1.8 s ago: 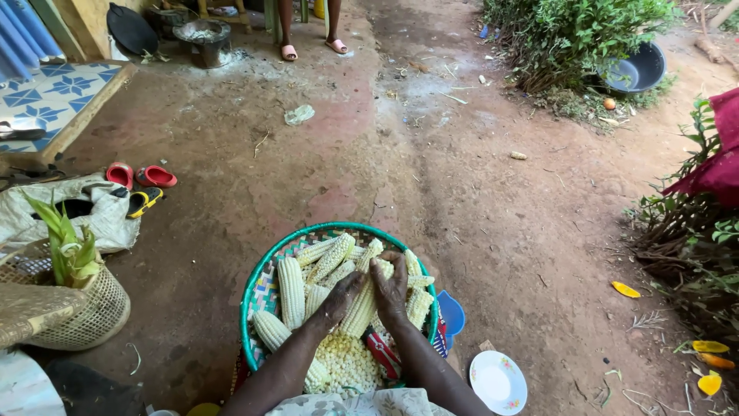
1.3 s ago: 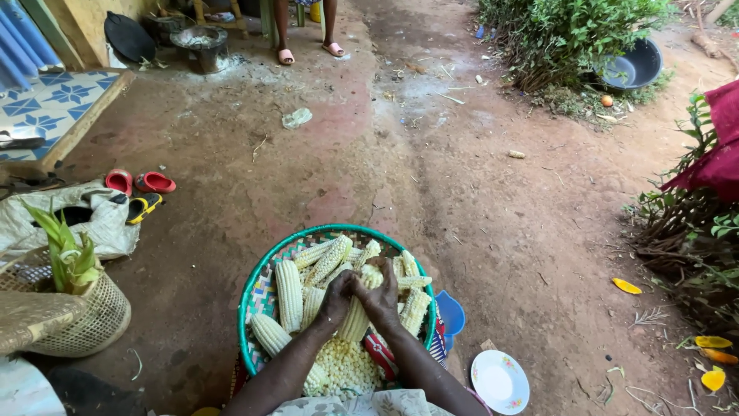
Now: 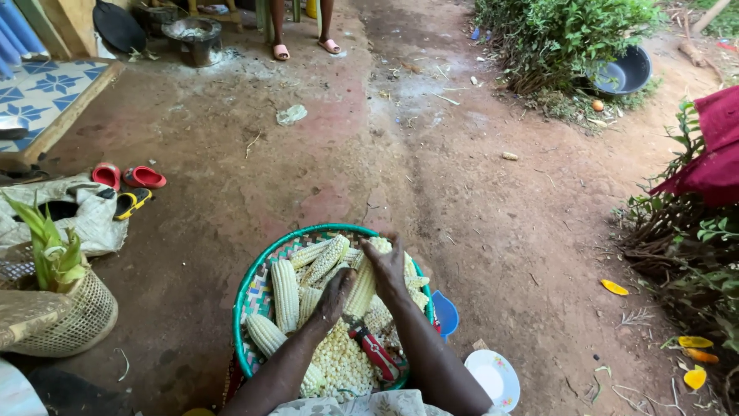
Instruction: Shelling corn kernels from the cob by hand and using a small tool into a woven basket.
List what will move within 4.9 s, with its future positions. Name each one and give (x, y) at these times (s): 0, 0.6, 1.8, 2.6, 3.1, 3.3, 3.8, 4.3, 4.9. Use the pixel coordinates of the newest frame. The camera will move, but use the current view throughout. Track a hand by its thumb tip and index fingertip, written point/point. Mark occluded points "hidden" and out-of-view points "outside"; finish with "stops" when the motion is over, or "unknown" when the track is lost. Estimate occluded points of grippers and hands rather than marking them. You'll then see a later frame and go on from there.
husked white corn cob: (365, 280) (350, 282) (361, 282) (370, 279) (372, 280) (369, 278) (371, 279) (373, 278) (342, 263)
left hand: (351, 273)/(359, 269) (328, 274)/(335, 280) (341, 285)/(344, 285) (355, 294)/(354, 283) (344, 276)/(348, 292) (358, 283)/(353, 289) (348, 286)/(349, 286) (353, 290)/(347, 288) (340, 269)/(345, 286)
right hand: (357, 240)/(377, 232) (334, 271)/(357, 234) (345, 264)/(370, 240) (358, 255)/(383, 242) (365, 255)/(384, 246) (364, 251)/(389, 248) (351, 246)/(391, 244) (365, 253)/(390, 244) (345, 285)/(338, 244)

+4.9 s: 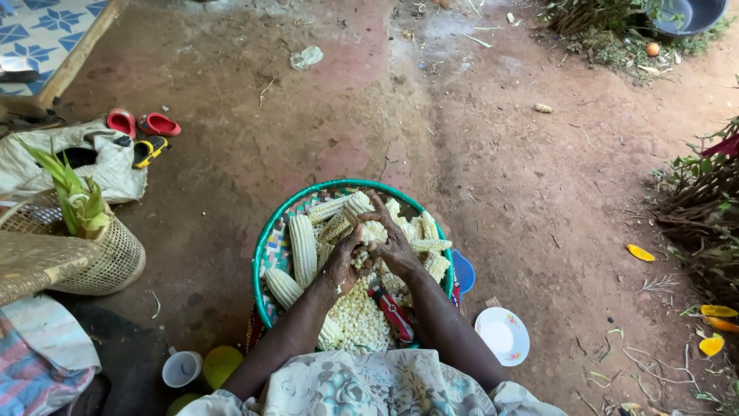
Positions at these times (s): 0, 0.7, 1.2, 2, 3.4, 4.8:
husked white corn cob: (365, 220) (358, 227) (358, 220) (357, 221) (359, 219) (350, 223)
left hand: (362, 225)/(367, 242) (368, 243)/(376, 243) (377, 256)/(381, 236) (375, 243)/(374, 248) (371, 246)/(380, 236) (360, 234)/(367, 239)
right hand: (370, 243)/(361, 199) (362, 223)/(364, 228) (376, 217)/(378, 223) (380, 225)/(380, 226) (381, 227)/(382, 222) (358, 236)/(372, 219)

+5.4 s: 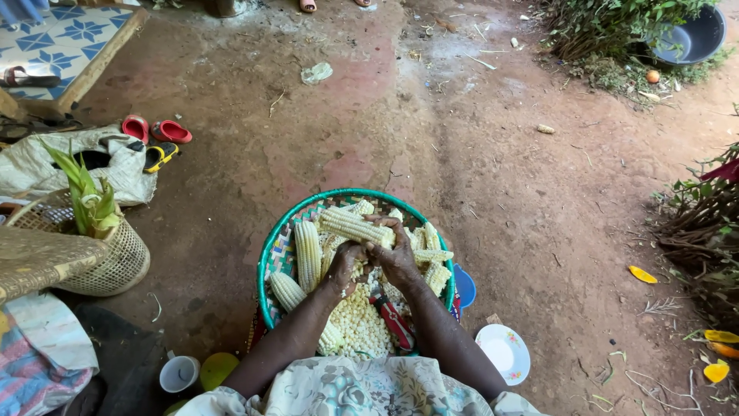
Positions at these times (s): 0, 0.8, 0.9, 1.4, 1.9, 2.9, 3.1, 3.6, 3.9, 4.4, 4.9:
left hand: (360, 246)/(367, 253) (360, 239)/(373, 249) (360, 239)/(374, 247) (360, 244)/(376, 249) (356, 238)/(373, 247) (356, 244)/(367, 248) (351, 241)/(369, 245) (349, 248)/(354, 249) (354, 236)/(362, 242) (350, 242)/(360, 242) (349, 235)/(355, 243)

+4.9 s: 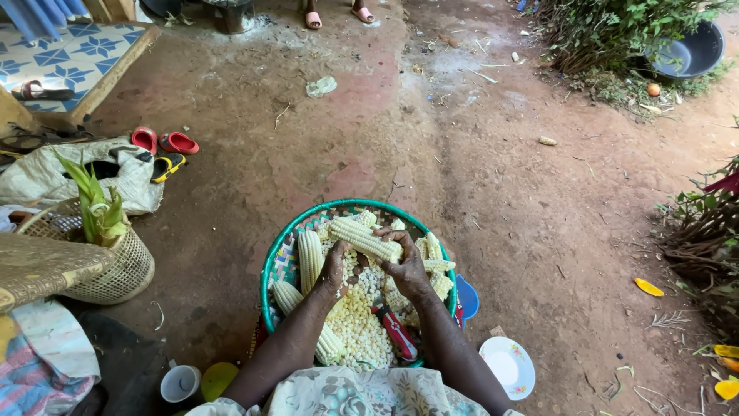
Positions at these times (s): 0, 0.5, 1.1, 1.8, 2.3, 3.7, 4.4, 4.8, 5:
husked white corn cob: (365, 240) (369, 239) (366, 242) (373, 240) (368, 245) (372, 244) (378, 245) stops
right hand: (373, 257)/(387, 241) (378, 255)/(393, 239) (377, 259)/(390, 244) (382, 258)/(395, 244) (379, 261)/(389, 249) (381, 263)/(394, 249) (388, 260)/(400, 251) stops

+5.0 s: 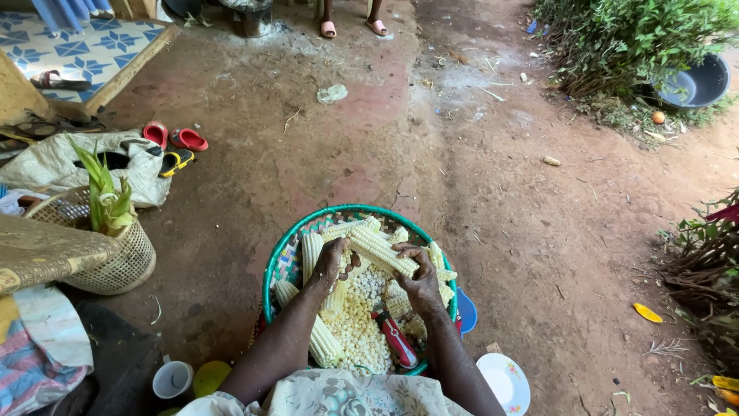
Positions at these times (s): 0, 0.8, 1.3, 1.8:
left hand: (348, 240)/(354, 251) (344, 225)/(348, 239) (346, 242)/(347, 249) (349, 246)/(352, 251)
right hand: (390, 269)/(401, 258) (383, 276)/(389, 251) (383, 290)/(382, 251) (384, 285)/(387, 253)

